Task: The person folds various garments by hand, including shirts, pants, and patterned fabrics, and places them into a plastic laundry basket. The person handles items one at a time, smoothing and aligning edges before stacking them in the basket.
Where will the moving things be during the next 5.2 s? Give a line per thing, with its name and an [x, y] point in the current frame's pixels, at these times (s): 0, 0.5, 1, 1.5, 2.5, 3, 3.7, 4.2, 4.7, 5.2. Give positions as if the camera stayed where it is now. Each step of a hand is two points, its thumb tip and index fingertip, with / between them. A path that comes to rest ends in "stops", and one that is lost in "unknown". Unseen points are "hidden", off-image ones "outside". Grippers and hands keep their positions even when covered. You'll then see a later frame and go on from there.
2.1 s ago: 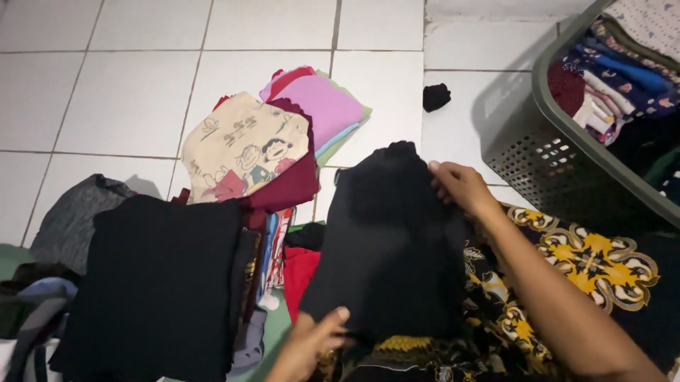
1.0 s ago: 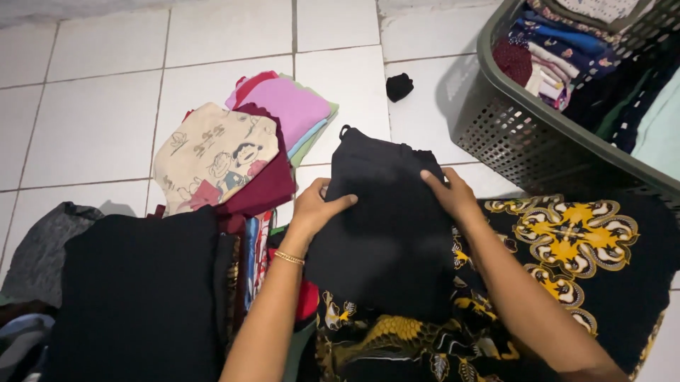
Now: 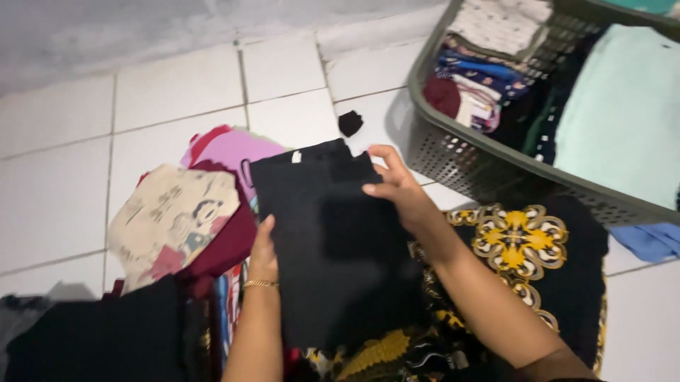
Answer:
folded black garment: [331, 246] [328, 240] [323, 238] [324, 239] [292, 147] stops
stack of folded clothes with mint shirt on top: [622, 111] [622, 111] [622, 111] [622, 111] [622, 111] [622, 111] [622, 111] [618, 120] [623, 104] [631, 93]
left hand: [281, 218]/[287, 212] [290, 213]/[281, 195] [293, 231]/[278, 204] [291, 230]/[277, 204] [284, 128]/[260, 107] [485, 95]/[486, 86] [522, 152]/[506, 154] [534, 162]/[530, 163] [560, 135]/[564, 133] [581, 117]/[578, 117]
right hand: [365, 187]/[365, 159] [373, 228]/[367, 183] [365, 219]/[366, 183] [371, 234]/[361, 187] [331, 147]/[330, 128] [566, 155]/[564, 134] [583, 193]/[578, 152] [586, 195]/[580, 153] [576, 191]/[601, 135] [610, 152]/[618, 113]

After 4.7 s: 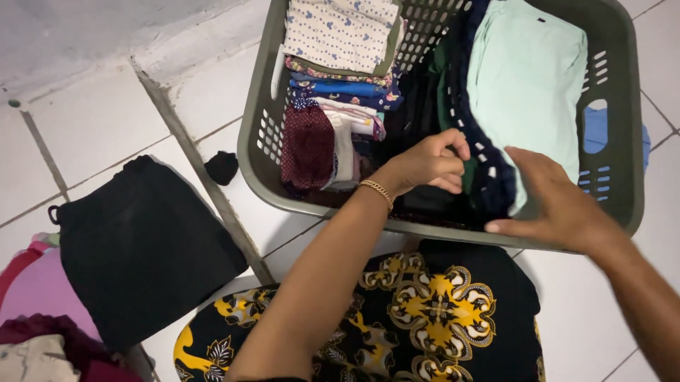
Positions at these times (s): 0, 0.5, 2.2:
stack of folded clothes with mint shirt on top: [521, 106] [526, 89] [477, 112]
left hand: [462, 167]/[465, 160] [480, 146]/[476, 140] unknown
right hand: [493, 230]/[505, 149] [518, 171]/[518, 124] [566, 287]/[522, 244]

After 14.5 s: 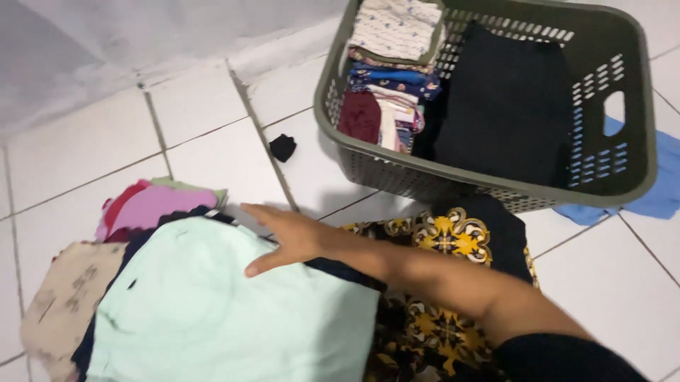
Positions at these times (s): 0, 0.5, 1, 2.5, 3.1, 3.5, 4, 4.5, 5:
stack of folded clothes with mint shirt on top: [228, 308] [227, 313] [237, 304] [529, 93] [542, 85] [552, 103] stops
right hand: [253, 271]/[244, 202] [237, 265]/[224, 236] [264, 258]/[244, 194] [560, 59]/[579, 70] [563, 43]/[607, 6] [520, 62]/[546, 34] [517, 73]/[537, 33] [362, 125]/[353, 109] [257, 252]/[252, 247]

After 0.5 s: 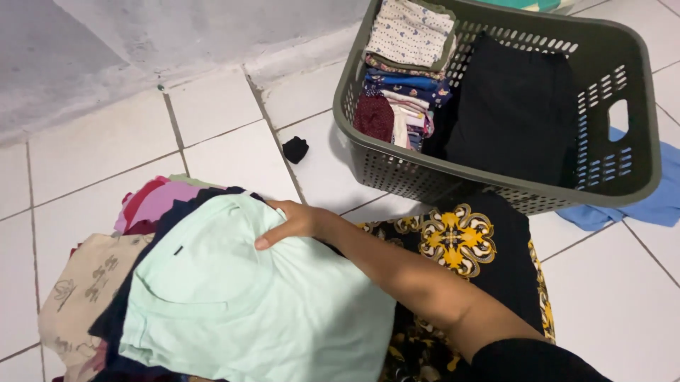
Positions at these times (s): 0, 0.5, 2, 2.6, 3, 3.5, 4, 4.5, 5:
stack of folded clothes with mint shirt on top: [250, 297] [265, 285] [538, 99] [552, 90] [561, 106] stops
right hand: [260, 253]/[246, 226] [290, 242]/[270, 183] [567, 68]/[585, 80] [571, 52]/[612, 18] [530, 69]/[553, 44] [526, 80]/[546, 43] [381, 122]/[373, 107] [277, 243]/[272, 238] [181, 314]/[149, 320]

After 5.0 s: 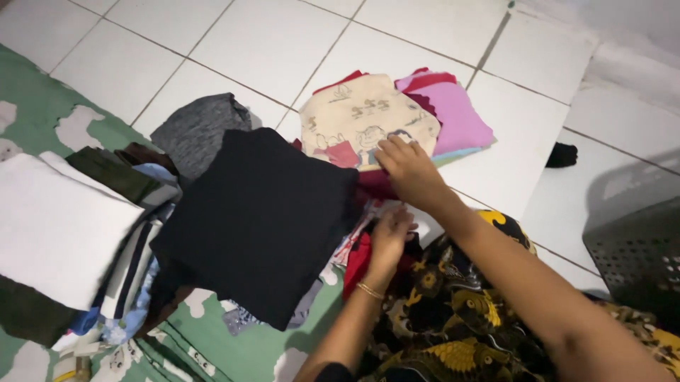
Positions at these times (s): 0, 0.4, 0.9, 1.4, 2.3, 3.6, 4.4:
cream cartoon-print shirt: [367, 119] [367, 114] [461, 56] [641, 125] outside outside [506, 273]
left hand: [410, 216]/[406, 207] [406, 222]/[403, 214] [425, 216]/[428, 211] [491, 164]/[463, 133] outside [659, 193]/outside [447, 222]/[436, 217]
right hand: [389, 169]/[375, 152] [377, 136]/[372, 131] [478, 20]/[471, 9] [676, 96]/[647, 91] outside outside/[674, 224] [421, 204]/[409, 175]

